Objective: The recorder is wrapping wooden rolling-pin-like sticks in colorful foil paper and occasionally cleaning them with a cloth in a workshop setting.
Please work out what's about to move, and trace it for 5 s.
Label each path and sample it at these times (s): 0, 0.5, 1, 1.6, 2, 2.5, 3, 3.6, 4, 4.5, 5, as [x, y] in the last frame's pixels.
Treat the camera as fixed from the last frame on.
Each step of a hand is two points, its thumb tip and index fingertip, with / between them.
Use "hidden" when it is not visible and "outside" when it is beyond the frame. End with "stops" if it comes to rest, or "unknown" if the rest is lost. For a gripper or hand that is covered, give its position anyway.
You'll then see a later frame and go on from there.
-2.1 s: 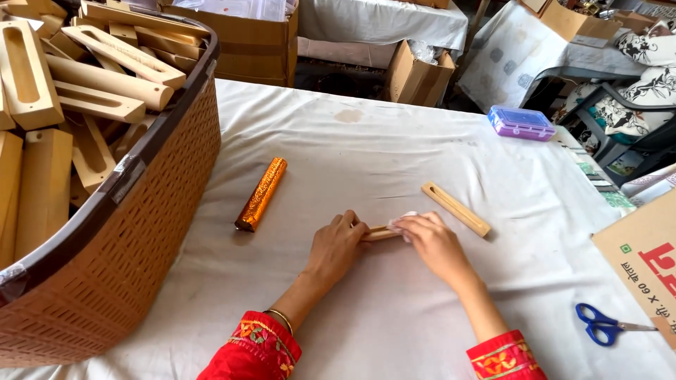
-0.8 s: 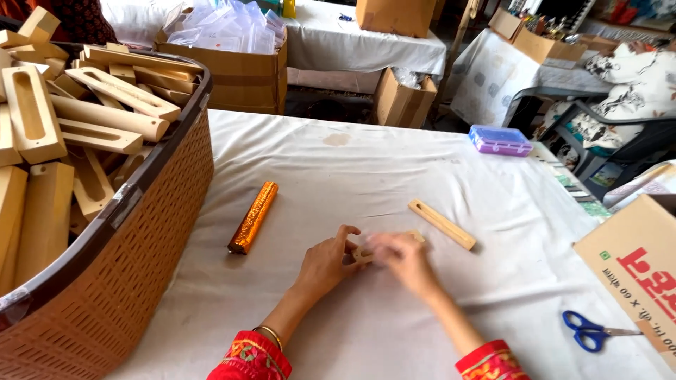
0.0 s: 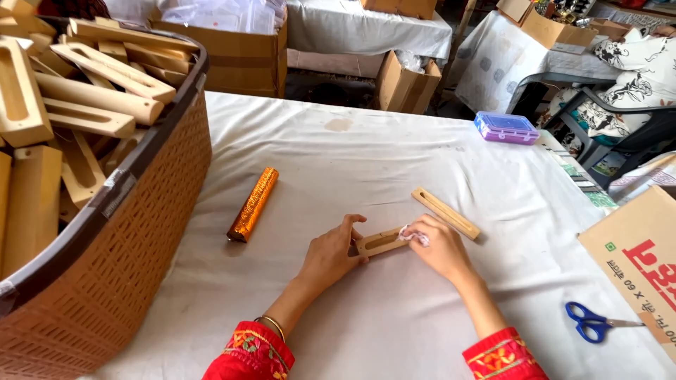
small pale pink cloth: [413, 234] [407, 235] [411, 231] [401, 226] [413, 236] [404, 237] [366, 239] [382, 238] [361, 245] [366, 244] [383, 250]
left hand: [367, 262]/[361, 223] [368, 263]/[363, 228] [365, 255]/[361, 235] [355, 242]/[350, 237] [366, 262]/[355, 245] [363, 264]/[351, 248] [356, 248]/[353, 244] [361, 260]/[356, 218] [357, 256]/[352, 214] [356, 255]/[350, 212] [359, 260]/[352, 212]
right hand: [414, 242]/[406, 235] [413, 242]/[405, 236] [416, 235]/[407, 232] [410, 238]/[393, 226] [413, 244]/[397, 226] [407, 246]/[389, 227] [377, 249]/[366, 234] [388, 254]/[370, 240] [374, 261]/[357, 247] [374, 257]/[356, 246] [382, 254]/[375, 241]

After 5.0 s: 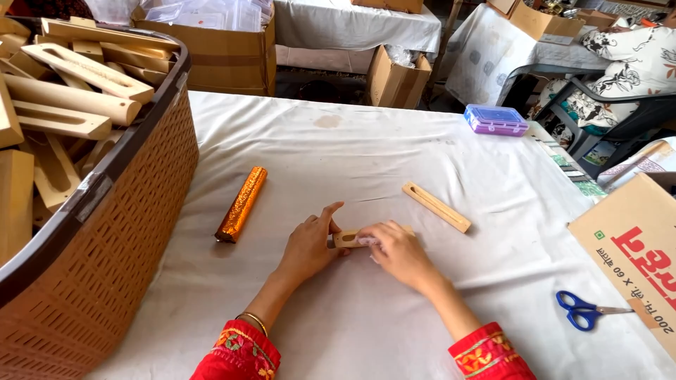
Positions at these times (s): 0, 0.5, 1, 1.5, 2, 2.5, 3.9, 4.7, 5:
wooden slotted stick half (base): [370, 237] [372, 243] [367, 241] [366, 232] [372, 223] [372, 225] [369, 228] stops
wooden slotted stick half (carved lid): [436, 207] [436, 207] [436, 207] [436, 207] [436, 207] [436, 207] [436, 207] [443, 186] [432, 200]
small pale pink cloth: [370, 243] [377, 232] [384, 241] [386, 228] [365, 232] [370, 228] [581, 231] stops
left hand: [349, 254]/[340, 205] [351, 242]/[348, 240] [352, 256]/[345, 235] [342, 237]/[345, 230] [354, 248]/[349, 228] [350, 250]/[346, 229] [340, 243]/[341, 222] [340, 242]/[344, 204] [344, 246]/[340, 203]
right hand: [371, 247]/[363, 234] [381, 234]/[373, 222] [386, 241]/[373, 226] [387, 230]/[378, 217] [371, 237]/[362, 226] [383, 242]/[358, 227] [454, 201]/[470, 183] [444, 208]/[448, 185] [440, 216]/[439, 197]

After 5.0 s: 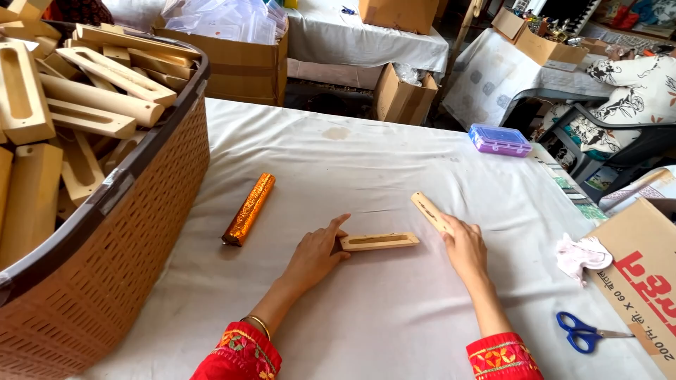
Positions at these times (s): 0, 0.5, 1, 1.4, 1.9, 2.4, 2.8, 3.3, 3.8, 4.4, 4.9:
wooden slotted stick half (base): [378, 242] [371, 248] [380, 245] [377, 247] [380, 245] [380, 246] [366, 248] [353, 253] [353, 255] [366, 254] [369, 253]
wooden slotted stick half (carved lid): [435, 216] [371, 243] [380, 239] [377, 240] [380, 239] [381, 241] [366, 244] [352, 250] [352, 251] [365, 250] [369, 249]
left hand: [347, 256]/[346, 214] [351, 259]/[350, 233] [351, 253]/[352, 230] [352, 251]/[348, 229] [353, 249]/[349, 225] [352, 251]/[343, 225] [344, 255]/[329, 230] [330, 252]/[317, 230] [328, 259]/[312, 232] [342, 263]/[325, 238] [346, 262]/[330, 238]
right hand: [442, 232]/[442, 214] [394, 246]/[382, 235] [396, 249]/[393, 229] [397, 252]/[395, 232] [403, 251]/[399, 231] [408, 248]/[408, 224] outside outside outside outside outside

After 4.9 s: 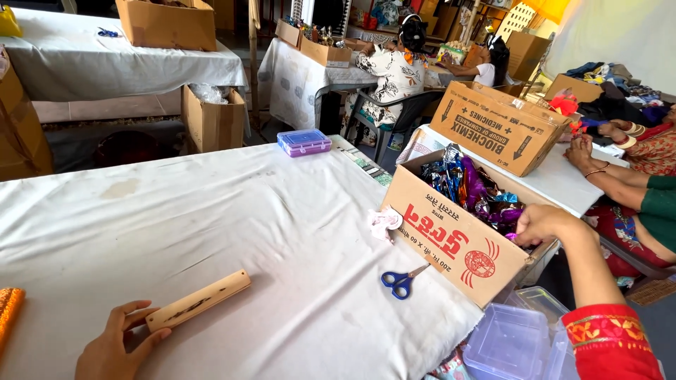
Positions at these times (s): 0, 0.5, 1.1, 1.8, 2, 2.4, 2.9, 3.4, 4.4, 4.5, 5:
wooden slotted stick half (base): [199, 304] [199, 304] [199, 303] [198, 304] [198, 303] [197, 304] [197, 304] [195, 298] [77, 257] [66, 251] [88, 230]
wooden slotted stick half (carved lid): [198, 300] [198, 299] [198, 299] [197, 300] [197, 299] [196, 300] [196, 300] [194, 294] [70, 255] [59, 249] [93, 229]
purple and silver foil sheet: [509, 223] [510, 219] [504, 211] [510, 218] [511, 215] [502, 208] [507, 197] [475, 137] [128, 346] [146, 312] [186, 333]
left hand: [168, 330]/[141, 310] [168, 330]/[142, 306] [167, 328]/[141, 307] [167, 330]/[143, 307] [166, 328]/[142, 306] [166, 329]/[142, 307] [166, 328]/[142, 307] [170, 322]/[157, 301] [68, 292]/[37, 283] [55, 288]/[27, 281] [74, 279]/[86, 264]
right hand: [516, 244]/[527, 240] [507, 201]/[502, 207] [513, 197]/[511, 192] [517, 192]/[537, 192] [521, 214]/[529, 208] [516, 183]/[525, 184] [559, 151]/[570, 156] [452, 139]/[453, 134] [133, 326]/[91, 329] [156, 300]/[124, 302] [150, 289]/[127, 281]

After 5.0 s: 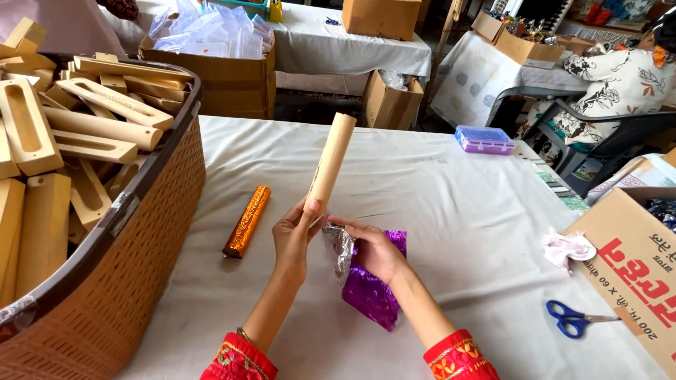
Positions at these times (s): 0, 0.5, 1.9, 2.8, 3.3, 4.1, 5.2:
wooden slotted stick half (base): [326, 169] [393, 212] [387, 228] [355, 272] [352, 277] [357, 274] [367, 268]
wooden slotted stick half (carved lid): [330, 169] [392, 209] [385, 225] [355, 268] [352, 273] [357, 269] [368, 263]
purple and silver foil sheet: [367, 272] [405, 294] [381, 292] [344, 288] [347, 282] [347, 250] [372, 246]
left hand: [314, 201]/[315, 194] [355, 235]/[359, 220] [338, 231]/[361, 234] [327, 241]/[307, 224] [316, 244]/[316, 238] [331, 252]/[328, 244] [355, 277]/[350, 261]
right hand: [350, 228]/[333, 216] [385, 229]/[372, 214] [409, 209]/[382, 208] [339, 287]/[341, 263] [345, 295]/[343, 265] [353, 287]/[357, 263] [368, 253]/[367, 243]

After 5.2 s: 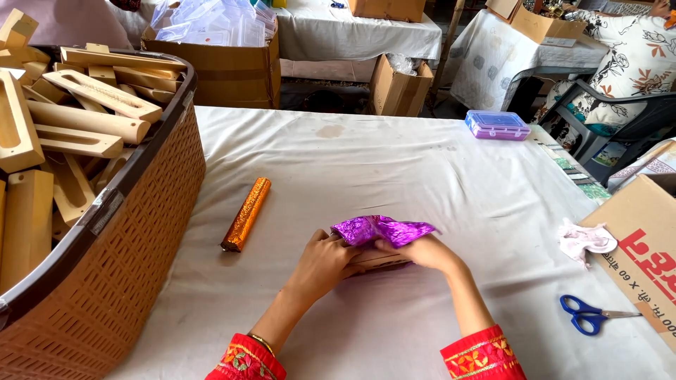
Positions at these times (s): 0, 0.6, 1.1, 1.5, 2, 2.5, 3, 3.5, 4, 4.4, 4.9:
purple and silver foil sheet: [380, 240] [387, 243] [385, 241] [383, 240] [379, 242] [373, 235] [373, 238] [373, 241] [375, 239] [366, 240] [371, 237]
left hand: [363, 272]/[358, 255] [367, 268]/[352, 256] [362, 265]/[352, 253] [359, 258]/[355, 245] [363, 269]/[360, 250] [363, 262]/[357, 237] [361, 260]/[355, 237] [361, 261]/[356, 243] [360, 258]/[356, 241] [359, 254]/[351, 240] [349, 259]/[340, 237]
right hand: [376, 246]/[375, 236] [390, 257]/[388, 246] [393, 249]/[396, 243] [391, 253]/[391, 239] [390, 250]/[386, 240] [386, 240]/[388, 229] [389, 265]/[385, 242] [388, 262]/[386, 239] [409, 240]/[409, 238] [390, 258]/[384, 240] [395, 255]/[394, 236]

